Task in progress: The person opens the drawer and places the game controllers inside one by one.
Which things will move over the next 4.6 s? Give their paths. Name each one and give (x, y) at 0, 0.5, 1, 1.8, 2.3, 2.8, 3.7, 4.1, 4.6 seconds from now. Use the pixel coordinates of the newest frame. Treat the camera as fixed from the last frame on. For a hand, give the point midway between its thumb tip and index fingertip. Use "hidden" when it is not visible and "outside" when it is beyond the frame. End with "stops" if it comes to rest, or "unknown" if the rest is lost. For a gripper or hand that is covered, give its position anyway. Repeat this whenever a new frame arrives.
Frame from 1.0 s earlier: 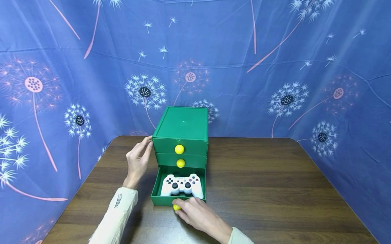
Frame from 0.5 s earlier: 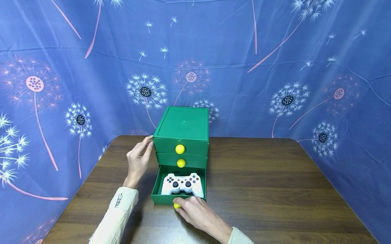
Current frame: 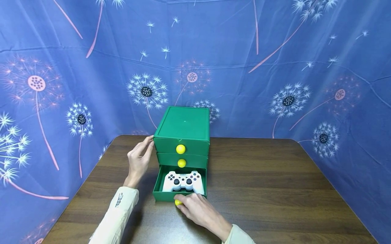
green drawer with yellow knob: (179, 197) (180, 193) (180, 189) (181, 183) (181, 179) (181, 176) (182, 174) stops
white game controller: (183, 181) (183, 178) (184, 175) (185, 171) (185, 170) (185, 169) hidden hidden hidden
right hand: (179, 205) (180, 202) (179, 197) (181, 191) (181, 187) (182, 184) (182, 180) stops

